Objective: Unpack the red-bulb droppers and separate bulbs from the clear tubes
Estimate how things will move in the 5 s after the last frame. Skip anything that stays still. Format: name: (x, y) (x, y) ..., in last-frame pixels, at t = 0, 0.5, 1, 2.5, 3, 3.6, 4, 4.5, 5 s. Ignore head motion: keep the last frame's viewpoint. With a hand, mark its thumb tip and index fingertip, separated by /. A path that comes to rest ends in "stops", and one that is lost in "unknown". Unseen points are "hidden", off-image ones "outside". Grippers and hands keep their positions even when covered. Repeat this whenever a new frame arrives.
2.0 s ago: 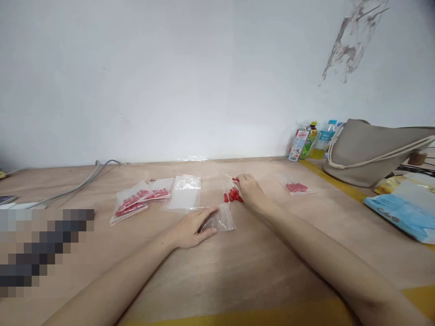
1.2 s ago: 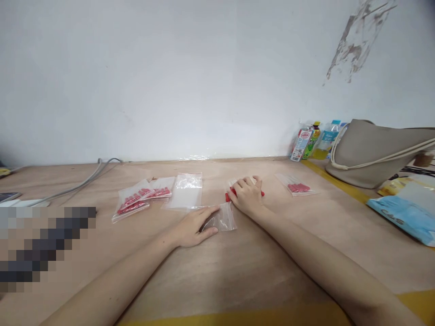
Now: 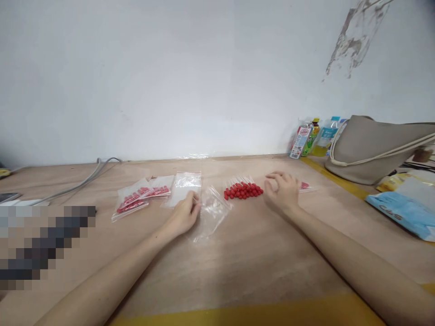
clear zip bag: (211, 214) (186, 189) stops
clear zip bag: (302, 185) (292, 181) (288, 178) (224, 217) (231, 216) stops
left hand: (199, 204)/(199, 203) (176, 189)/(180, 190) (199, 197)/(196, 189) (216, 212)/(210, 214) (221, 208)/(213, 215) (222, 208)/(214, 215) (221, 207)/(212, 213) (222, 209)/(217, 215) (219, 209)/(211, 210)
right hand: (267, 183)/(267, 179) (285, 186)/(288, 183) (289, 178)/(286, 172) (237, 219)/(226, 220) (210, 220)/(222, 217) (218, 213)/(221, 220) (223, 206)/(227, 214) (215, 213)/(223, 223) (222, 208)/(230, 219)

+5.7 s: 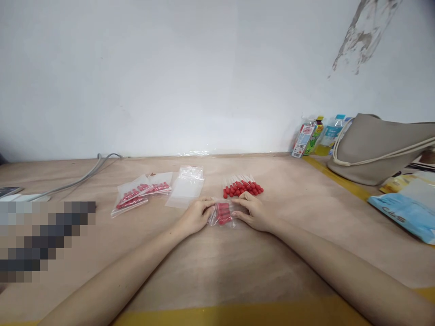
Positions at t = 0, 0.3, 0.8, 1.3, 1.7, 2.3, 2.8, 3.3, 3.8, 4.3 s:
bunch of red-bulb droppers: hidden (219, 208) (220, 202) (198, 195) (203, 182) (219, 187) stops
bunch of red-bulb droppers: hidden hidden hidden (225, 219) (225, 219) (225, 219) (225, 219) (223, 215) (215, 215) (212, 212)
left hand: (216, 207)/(224, 208) (224, 216)/(225, 208) (218, 208)/(219, 201) (198, 196)/(196, 195) (205, 182)/(204, 182) (218, 186)/(217, 185) (219, 217)/(223, 212) (220, 219)/(220, 217) (218, 223)/(218, 212) (207, 211)/(212, 211)
right hand: (233, 214)/(230, 203) (233, 211)/(231, 204) (234, 210)/(231, 201) (235, 226)/(228, 211) (238, 229)/(229, 214) (237, 229)/(228, 214) (235, 218)/(227, 211) stops

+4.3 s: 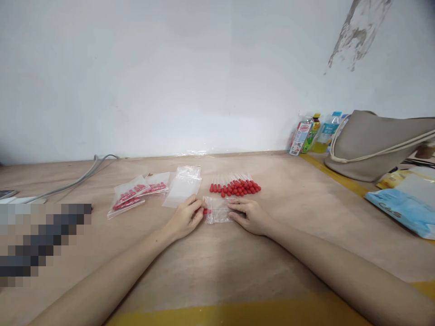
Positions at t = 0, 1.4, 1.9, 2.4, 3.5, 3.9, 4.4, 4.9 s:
clear zip bag: (221, 210) (224, 203) (217, 215) (189, 185) (185, 189) stops
clear zip bag: (130, 190) (130, 190) (130, 190) (130, 190) (174, 197) (194, 200) (214, 213) (212, 210)
bunch of red-bulb droppers: (209, 212) (210, 179) (206, 184) stops
left hand: (204, 211)/(209, 211) (217, 178)/(218, 181) (212, 213)/(209, 199) (188, 188)/(183, 184) unknown
right hand: (231, 214)/(225, 210) (232, 209)/(225, 201) (233, 222)/(225, 211) (234, 214)/(226, 202) (233, 215)/(227, 207) (232, 214)/(228, 208) (225, 206)/(227, 217) (225, 202)/(228, 216)

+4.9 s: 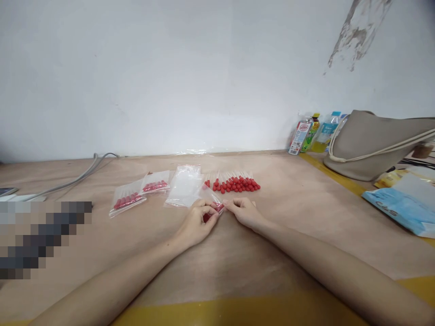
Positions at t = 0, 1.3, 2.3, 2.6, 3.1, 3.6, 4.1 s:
clear zip bag: (211, 207) (214, 216) (210, 211) (213, 218) (214, 218) (214, 215) (216, 213)
left hand: (218, 214)/(220, 219) (212, 208)/(213, 214) (194, 198)/(186, 188) (202, 211)/(202, 191) (211, 228)/(213, 201) (211, 223)/(213, 202) (210, 220)/(214, 203)
right hand: (224, 200)/(228, 214) (225, 219)/(228, 224) (226, 217)/(221, 208) (228, 222)/(221, 210) (225, 222)/(216, 215) (224, 213)/(217, 210) (221, 212)/(216, 209)

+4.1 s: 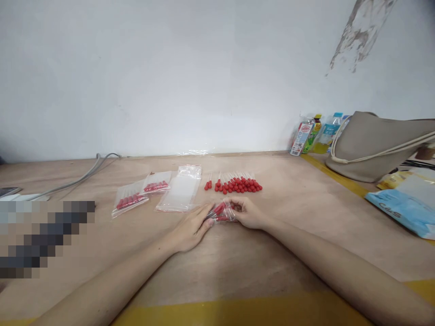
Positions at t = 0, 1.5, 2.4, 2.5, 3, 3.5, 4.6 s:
bunch of red-bulb droppers: (226, 209) (243, 162) hidden hidden hidden hidden hidden
bunch of red-bulb droppers: hidden (229, 212) (229, 212) (229, 212) (229, 212) (227, 217) (237, 204)
right hand: (224, 213)/(218, 210) (242, 163)/(242, 162) (239, 193)/(240, 195) (238, 205)/(240, 206) (234, 213)/(232, 210) (231, 222)/(234, 217) (242, 203)/(240, 199)

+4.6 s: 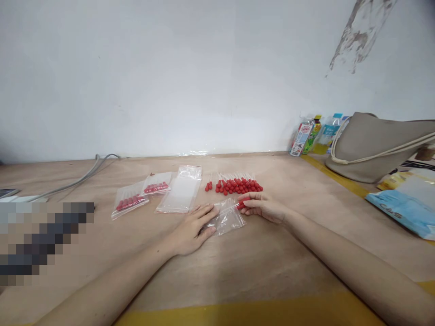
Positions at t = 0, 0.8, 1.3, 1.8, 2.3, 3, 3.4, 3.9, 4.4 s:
clear zip bag: (226, 217) (215, 230) (176, 194) stops
clear zip bag: (157, 183) (157, 183) (157, 183) (158, 183) (152, 183) (231, 225) (230, 219) (231, 224) (231, 229)
bunch of red-bulb droppers: (238, 205) (238, 161) (213, 182) (208, 184) stops
left hand: (215, 229)/(221, 210) (204, 221)/(201, 222) (169, 187)/(165, 188) (157, 188)/(154, 188) (142, 181)/(142, 184) (224, 217)/(225, 213) (222, 218)/(211, 205) (224, 217)/(220, 209) (224, 219)/(225, 211)
right hand: (243, 204)/(241, 200) (239, 163)/(239, 160) (208, 192)/(213, 184) (236, 205)/(237, 204) (238, 204)/(238, 204) (233, 230)/(228, 209) (228, 221)/(228, 207) (225, 211)/(218, 213) (222, 212)/(219, 216)

